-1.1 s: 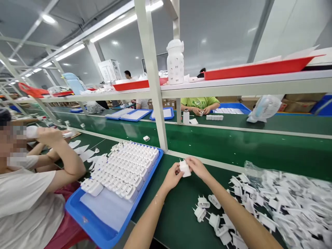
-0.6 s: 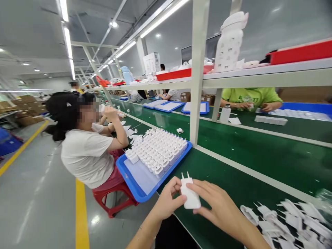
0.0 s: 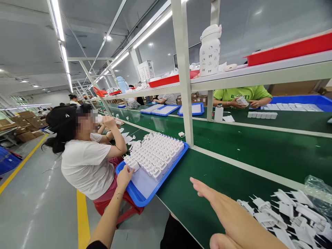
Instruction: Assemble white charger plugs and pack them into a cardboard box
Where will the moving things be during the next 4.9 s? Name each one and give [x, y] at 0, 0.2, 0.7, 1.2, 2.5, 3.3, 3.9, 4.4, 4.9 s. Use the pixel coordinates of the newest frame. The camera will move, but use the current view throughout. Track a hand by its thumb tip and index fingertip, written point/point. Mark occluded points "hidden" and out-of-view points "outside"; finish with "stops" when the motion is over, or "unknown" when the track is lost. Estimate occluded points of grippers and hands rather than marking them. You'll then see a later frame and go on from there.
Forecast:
white charger body: [181, 134] [181, 134] hidden hidden [225, 154] [216, 155] [214, 151] [215, 152] [193, 157]
white two-pin plug cap: hidden hidden hidden hidden [247, 170] [231, 167] [231, 168] [230, 168] [213, 160]
left hand: [134, 169]/[131, 171] [135, 170]/[130, 175] [210, 154]/[210, 148] [220, 133]/[217, 130] [229, 173]/[230, 169] [230, 174]/[230, 170] [230, 174]/[231, 169] [229, 174]/[230, 169] [213, 172]/[210, 155]
right hand: [205, 242]/[193, 184] [215, 240]/[196, 198] unknown

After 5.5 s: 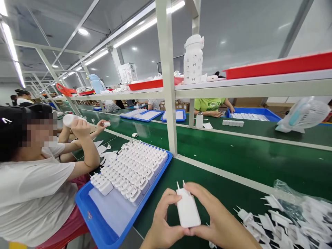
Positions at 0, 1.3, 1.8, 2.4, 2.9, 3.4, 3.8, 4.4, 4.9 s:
white charger body: [188, 210] hidden hidden [184, 201] [176, 216] [185, 224] [181, 214] stops
white two-pin plug cap: [183, 192] hidden hidden [174, 192] [169, 203] [182, 210] [181, 211] [186, 204] [183, 210]

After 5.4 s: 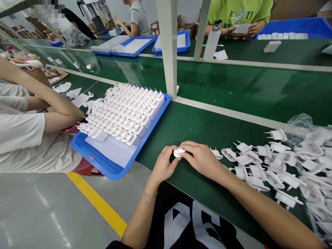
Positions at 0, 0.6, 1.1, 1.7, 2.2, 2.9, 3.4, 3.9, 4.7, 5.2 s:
white charger body: [178, 154] [179, 155] [177, 175] outside [233, 196] [105, 157] [96, 139] hidden hidden hidden
white two-pin plug cap: [179, 151] [180, 151] [174, 158] [223, 215] [217, 169] [104, 150] hidden hidden hidden hidden
white charger body: [178, 89] [178, 89] [178, 89] [178, 89] [178, 89] [219, 101] [227, 102] [209, 127] [206, 126] [199, 125]
white two-pin plug cap: hidden hidden hidden hidden hidden hidden hidden hidden [215, 140] [205, 122]
left hand: [180, 157]/[180, 149] [178, 154]/[178, 154] [182, 183]/[168, 155] [225, 243]/[217, 221] [234, 222]/[192, 165] [110, 160]/[103, 151] [103, 142]/[94, 142] [180, 143]/[177, 127] [205, 133]/[206, 129] [205, 121]/[205, 127]
right hand: [182, 151]/[178, 153] [181, 153]/[180, 151] [189, 178]/[185, 167] unknown

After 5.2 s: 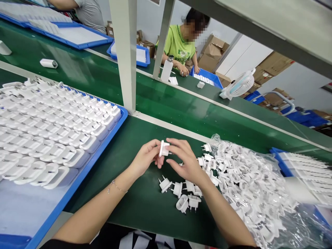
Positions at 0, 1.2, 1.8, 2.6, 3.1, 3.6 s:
white charger body: [159, 150] [163, 149] [164, 150] [143, 204] outside hidden
white two-pin plug cap: [164, 148] [167, 145] [166, 146] [144, 174] outside hidden
left hand: [164, 147]/[164, 152] [165, 155]/[162, 150] [165, 151]/[164, 149] [142, 189]/[143, 175] outside unknown
right hand: [171, 158]/[166, 149] [168, 145]/[166, 145] [167, 149]/[167, 149] [185, 167]/[178, 162] [195, 204]/[191, 195] [181, 225]/[178, 215]

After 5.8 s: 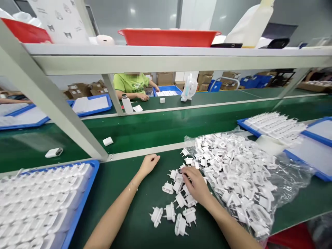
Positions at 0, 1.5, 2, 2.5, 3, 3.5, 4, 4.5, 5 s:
white charger body: [108, 141] hidden hidden [135, 170] [154, 163] [155, 166] stops
white two-pin plug cap: hidden hidden hidden hidden hidden [174, 175] [168, 158] [156, 164] [158, 166]
right hand: [185, 176]/[180, 174] [186, 183]/[186, 182] unknown

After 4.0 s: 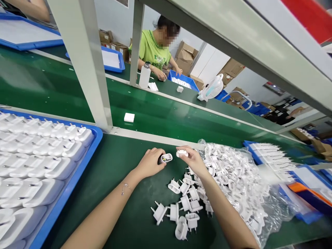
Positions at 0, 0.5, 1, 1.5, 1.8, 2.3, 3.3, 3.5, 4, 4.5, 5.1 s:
white charger body: [166, 158] [164, 159] [166, 159] [168, 161] [157, 156] stops
white two-pin plug cap: [182, 154] [168, 156] [168, 157] [170, 159] [159, 154] stops
white charger body: [129, 118] [129, 118] [129, 118] [129, 118] [158, 126] [184, 173] [180, 176] [180, 176] [179, 176] [181, 175] [180, 167]
white two-pin plug cap: hidden hidden hidden hidden hidden hidden [197, 145] [193, 150] [179, 170] stops
left hand: [164, 163]/[166, 159] [164, 162]/[166, 157] [164, 159]/[167, 158] [168, 167]/[169, 159] [157, 161]/[158, 152] [179, 184]/[185, 172] [174, 176]/[174, 170] [174, 176]/[173, 171] [175, 176]/[173, 172] [175, 177]/[171, 173] [174, 177]/[174, 172]
right hand: [180, 154]/[176, 150] [167, 158]/[165, 154] [166, 159]/[166, 157] [167, 132]/[165, 125] [159, 130]/[157, 122] [183, 169]/[181, 166] [199, 145]/[196, 140] [196, 152]/[193, 147] [183, 171]/[179, 169] [183, 172]/[178, 169] [185, 171]/[178, 173]

